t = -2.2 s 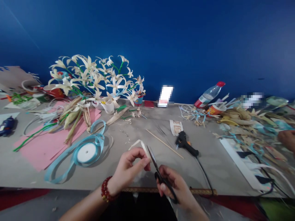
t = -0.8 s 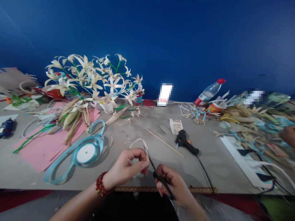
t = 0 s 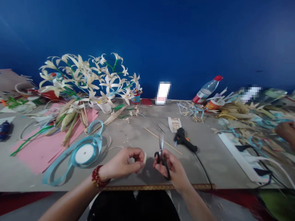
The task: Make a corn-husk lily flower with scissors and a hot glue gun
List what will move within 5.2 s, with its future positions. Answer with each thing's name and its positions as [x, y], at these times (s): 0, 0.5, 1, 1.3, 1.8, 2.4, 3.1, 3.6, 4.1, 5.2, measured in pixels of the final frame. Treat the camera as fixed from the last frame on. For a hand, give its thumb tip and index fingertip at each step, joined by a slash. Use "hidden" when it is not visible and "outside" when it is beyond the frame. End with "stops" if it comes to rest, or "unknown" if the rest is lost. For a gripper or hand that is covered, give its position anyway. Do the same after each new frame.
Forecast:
black-handled scissors: [161, 155] [155, 153] [160, 152] [151, 161] [152, 170] [152, 173] [152, 172] [151, 172] [151, 172] [154, 172]
small corn-husk petal piece: [145, 158] [144, 163] [141, 152] [139, 150] [140, 151] [140, 152] [141, 151] [139, 151] [139, 152] [139, 148]
left hand: [144, 164]/[141, 168] [141, 162]/[141, 165] [142, 154]/[142, 156] [140, 151]/[140, 155] [141, 152]/[140, 157] [141, 152]/[140, 158] [141, 152]/[140, 157] [141, 152]/[140, 157] [141, 153]/[138, 159] [140, 149]/[138, 154]
right hand: [153, 164]/[158, 160] [145, 165]/[150, 156] [145, 159]/[152, 153] [149, 170]/[154, 165] [154, 181]/[157, 176] [150, 183]/[158, 178] [149, 184]/[158, 178] [148, 183]/[159, 178] [152, 182]/[160, 179] [155, 183]/[160, 176]

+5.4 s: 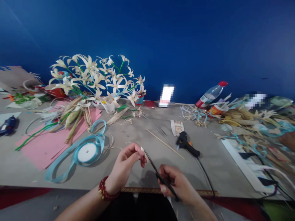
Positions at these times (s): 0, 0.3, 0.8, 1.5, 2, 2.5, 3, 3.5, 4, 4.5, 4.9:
black-handled scissors: [159, 174] [159, 174] [158, 160] [154, 159] stops
small corn-husk petal piece: [142, 150] [140, 148] [140, 150] [143, 155] [150, 154] [148, 158] [150, 157] [152, 156] [155, 156] [155, 154] [152, 153]
left hand: [144, 150]/[141, 155] [141, 149]/[140, 153] [141, 150]/[140, 153] [140, 157]/[144, 150] [145, 154]/[145, 157] [145, 156]/[145, 161] [149, 159]/[152, 159] [143, 157]/[146, 157] [142, 153]/[146, 153] [140, 150]/[143, 153] [142, 150]/[144, 155]
right hand: [159, 187]/[164, 181] [156, 185]/[164, 180] [163, 166]/[166, 162] [145, 154]/[148, 163] [150, 156]/[149, 156] [151, 159]/[149, 161] [156, 159]/[154, 161] [158, 161]/[156, 162] [160, 159]/[159, 160] [160, 156]/[159, 157] [157, 155]/[156, 157]

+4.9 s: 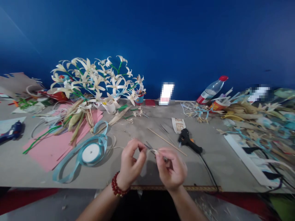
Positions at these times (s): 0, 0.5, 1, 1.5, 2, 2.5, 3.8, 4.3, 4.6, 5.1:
small corn-husk petal piece: [153, 151] [149, 152] [146, 151] [144, 151] [145, 153] [145, 150] [146, 152] [149, 152] [146, 152] [146, 152]
left hand: [144, 148]/[146, 154] [145, 151]/[147, 154] [143, 153]/[146, 154] [139, 154]/[143, 153] [138, 154]/[142, 152] [137, 153]/[141, 152] [142, 152]/[146, 157] [141, 154]/[144, 159] stops
right hand: [159, 153]/[158, 155] [153, 153]/[150, 155] [151, 152]/[148, 154] [149, 154]/[147, 157] [151, 154]/[149, 157] [153, 153]/[150, 156] [149, 153]/[146, 155] [157, 151]/[154, 149] [149, 152]/[147, 155] [149, 152]/[147, 154]

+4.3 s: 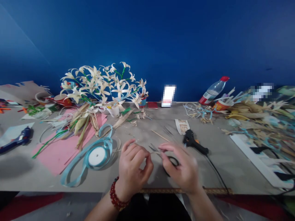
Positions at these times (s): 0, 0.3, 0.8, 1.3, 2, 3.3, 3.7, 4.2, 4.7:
right hand: [163, 153]/[160, 150] [156, 153]/[153, 156] [156, 154]/[154, 155] [159, 154]/[156, 150] [156, 153]/[155, 152] [160, 152]/[158, 155] [166, 153]/[164, 151] [169, 152]/[166, 149] [158, 158]/[154, 154]

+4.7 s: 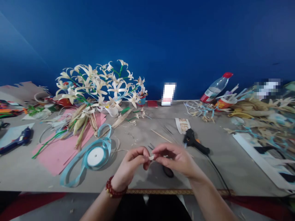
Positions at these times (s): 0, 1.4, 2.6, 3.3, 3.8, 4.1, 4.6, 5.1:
black-handled scissors: [163, 161] [163, 161] [163, 161] [163, 161] [163, 161] [163, 161] [163, 161] [168, 158]
small corn-husk petal piece: [152, 158] [154, 151] [134, 122] stops
long curved corn-husk strip: [121, 150] [121, 150] [121, 150] [130, 155] [140, 160] [148, 157] [146, 149] [153, 137]
left hand: [149, 157]/[147, 163] [150, 152]/[150, 154] [132, 121]/[134, 123] [125, 152]/[132, 148] [135, 154]/[142, 154] [140, 156]/[145, 150] [149, 157]/[147, 161] [158, 143]/[154, 145]
right hand: [156, 159]/[153, 154] [155, 148]/[159, 154] [181, 156]/[177, 156] [164, 160]/[162, 162] [149, 166]/[148, 167] [148, 165]/[150, 170] [162, 167]/[161, 165] [174, 164]/[175, 164]

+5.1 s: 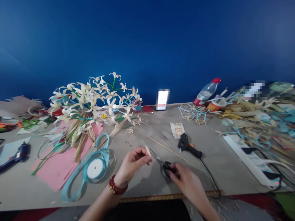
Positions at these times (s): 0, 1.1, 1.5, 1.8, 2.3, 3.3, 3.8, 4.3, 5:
black-handled scissors: [164, 165] [159, 168] [160, 167] [161, 168] [160, 169] [162, 171] [162, 171] [164, 172] [168, 151]
long curved corn-husk strip: [147, 150] [149, 145] [152, 144] [151, 145] [151, 146] [148, 142] [149, 143] [152, 141] [157, 159]
left hand: [152, 156]/[149, 157] [154, 151]/[150, 153] [155, 149]/[154, 154] [155, 150]/[153, 156] [154, 152]/[152, 157] [153, 156]/[153, 162] [153, 156]/[152, 163] [153, 156]/[152, 162] [154, 161]/[154, 167]
right hand: [170, 170]/[171, 170] [158, 177]/[158, 176] [161, 176]/[162, 177] [159, 177]/[163, 179] [158, 178]/[166, 181] [164, 181]/[166, 182] [163, 179]/[168, 182] [166, 179]/[170, 183] [159, 162]/[161, 155]

